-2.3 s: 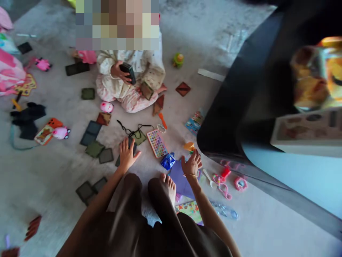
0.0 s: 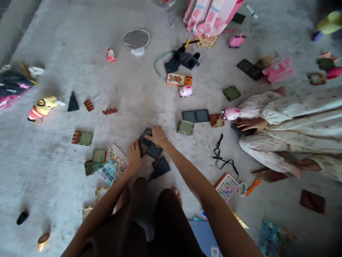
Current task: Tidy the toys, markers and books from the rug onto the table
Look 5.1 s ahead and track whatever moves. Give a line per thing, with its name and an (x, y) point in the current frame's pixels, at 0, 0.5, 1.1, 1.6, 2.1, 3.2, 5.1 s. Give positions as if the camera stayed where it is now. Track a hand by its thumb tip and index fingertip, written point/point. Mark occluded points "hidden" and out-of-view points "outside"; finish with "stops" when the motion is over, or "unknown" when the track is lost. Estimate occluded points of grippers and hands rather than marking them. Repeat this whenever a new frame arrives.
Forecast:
stack of dark square magnetic tiles: (151, 145) (144, 148) (149, 152) (149, 154) (157, 155) (154, 161) (186, 119)
blue-grey triangular magnetic tile: (155, 173) (155, 173) (155, 173) (155, 173) (155, 173) (138, 143) (150, 132)
left hand: (145, 154)/(138, 139) (145, 157)/(137, 139) (146, 156)/(143, 139) (146, 163)/(145, 144) (156, 168)/(147, 149) (138, 148)/(133, 142) (148, 140)/(143, 136)
right hand: (146, 137)/(150, 134) (149, 140)/(148, 139) (150, 163)/(155, 150) (156, 149)/(155, 155) (161, 156)/(162, 155) (154, 172)/(155, 153) (195, 110)/(196, 113)

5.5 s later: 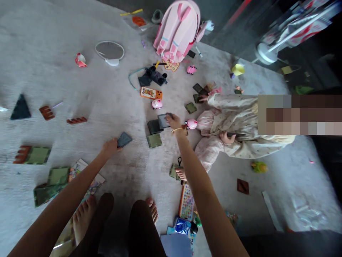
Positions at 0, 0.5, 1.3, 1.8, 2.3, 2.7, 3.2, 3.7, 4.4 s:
stack of dark square magnetic tiles: (159, 124) (135, 130) (85, 162) (96, 167) (100, 167) (97, 167) (109, 170) (122, 166) (124, 162)
blue-grey triangular magnetic tile: (124, 140) (122, 138) (116, 149) stops
green square magnetic tile: (58, 176) (58, 176) (69, 162) (110, 165) hidden hidden hidden hidden hidden
green square magnetic tile: (38, 156) (38, 156) (38, 156) (38, 156) (38, 148) (34, 160) hidden hidden hidden
brown notched fence tile: (22, 154) (22, 154) (22, 154) (22, 154) (22, 154) (22, 154) (22, 154) (36, 151) (62, 115)
brown notched fence tile: (76, 120) (76, 120) (76, 120) (76, 120) (76, 120) (76, 120) (76, 120) (76, 120) (80, 113)
left hand: (121, 148)/(116, 143) (119, 147)/(115, 140) (66, 157)/(79, 151) (109, 158)/(114, 152) (53, 143)/(36, 138) (37, 149)/(37, 148) (112, 163)/(119, 165) (41, 153)/(36, 148) (82, 118)/(76, 110)
right hand: (167, 116)/(166, 116) (139, 134)/(147, 117) (111, 161)/(118, 146) (124, 165)/(126, 153) (122, 165)/(129, 151) (122, 162)/(124, 153) (121, 169)/(134, 152) (124, 163)/(135, 150) (139, 156)/(143, 149)

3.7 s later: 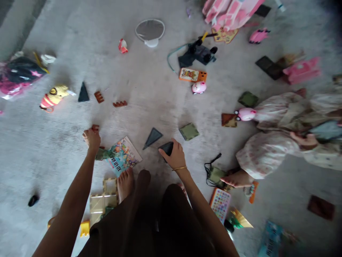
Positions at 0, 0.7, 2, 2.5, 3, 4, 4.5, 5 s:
green triangular magnetic tile: (103, 153) (103, 153) (103, 153) (103, 153) (103, 153) (106, 152) (128, 137) (151, 137)
brown notched fence tile: (95, 129) (111, 101) (154, 136) (158, 144) (159, 147) (161, 148) (162, 152) (163, 154)
brown notched fence tile: (120, 104) (122, 100) (152, 132) hidden hidden hidden hidden hidden
left hand: (97, 131)/(94, 127) (124, 105)/(120, 98) (154, 135)/(155, 130) (152, 136)/(149, 122) (110, 104)/(111, 103) (103, 159)/(107, 150) (132, 134)/(129, 133) (146, 147)/(144, 142)
right hand: (160, 149)/(171, 138) (175, 145)/(179, 139) (159, 143)/(163, 144) (162, 142)/(163, 140) (158, 146)/(160, 140) (158, 142)/(163, 139) (161, 144)/(164, 141) (162, 145)/(165, 143)

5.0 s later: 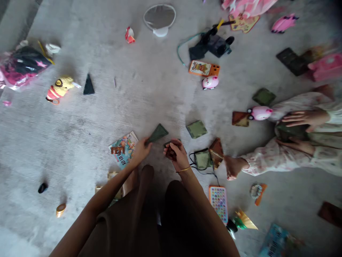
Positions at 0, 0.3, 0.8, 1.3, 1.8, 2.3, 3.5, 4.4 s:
green triangular magnetic tile: (158, 133) (158, 131) (161, 123) stops
green square magnetic tile: (196, 129) (196, 129) (196, 129) (196, 129) (205, 129) (172, 149) (177, 154) (177, 154)
green square magnetic tile: (203, 159) (203, 159) (203, 159) (203, 159) (203, 159) (203, 159) (206, 161) (223, 165)
brown notched fence tile: (170, 151) (169, 150) (204, 129) (194, 137) (184, 144) stops
brown notched fence tile: (118, 150) (118, 150) (118, 150) (118, 150) (120, 146) (147, 141) (184, 142) hidden
left hand: (152, 143)/(150, 139) (153, 138)/(152, 131) (155, 129)/(154, 123) (132, 148)/(125, 138) (123, 148)/(120, 144) (148, 143)/(148, 140) (181, 136)/(181, 140) (174, 141)/(176, 140)
right hand: (170, 143)/(173, 140) (167, 143)/(171, 140) (196, 130)/(204, 121) unknown

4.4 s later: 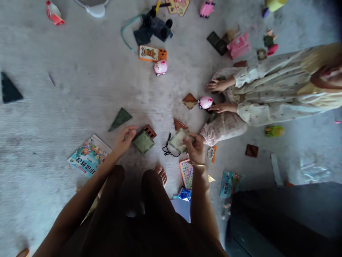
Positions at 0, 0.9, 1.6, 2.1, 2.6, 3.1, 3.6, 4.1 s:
green square magnetic tile: (180, 140) (145, 143) stops
reddish-brown triangular magnetic tile: (179, 124) (179, 124) (179, 124) (179, 124) (179, 124) (179, 124) (173, 124) (162, 126)
left hand: (135, 131)/(138, 129) (148, 154)/(153, 141) (148, 170)/(160, 167) (147, 173)/(159, 172) (142, 156)/(149, 158) (136, 141)/(140, 141) (134, 134)/(137, 133) (132, 133)/(137, 132)
right hand: (185, 137)/(184, 134) (152, 147)/(150, 149) (151, 174)/(156, 168) (151, 176)/(157, 171) (145, 153)/(150, 157) (156, 145)/(153, 159) (182, 131)/(179, 126) (185, 136)/(185, 131)

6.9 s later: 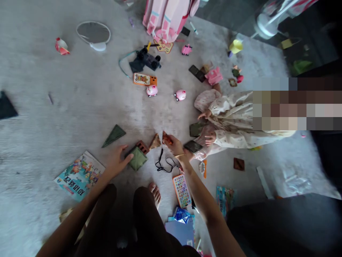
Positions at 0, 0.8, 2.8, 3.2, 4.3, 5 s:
green triangular magnetic tile: (115, 135) (115, 135) hidden (47, 112) (51, 125) (51, 125)
dark triangular magnetic tile: (6, 107) (6, 107) hidden (19, 99) hidden hidden
tan triangular magnetic tile: (156, 142) (154, 142) (130, 120) (125, 123) stops
small black doll shoe: hidden hidden outside outside outside (2, 179)
right hand: (162, 140)/(162, 139) (161, 145)/(158, 142) (121, 130)/(115, 130) (117, 136)/(112, 136) (104, 147)/(101, 147) (89, 157)/(86, 158)

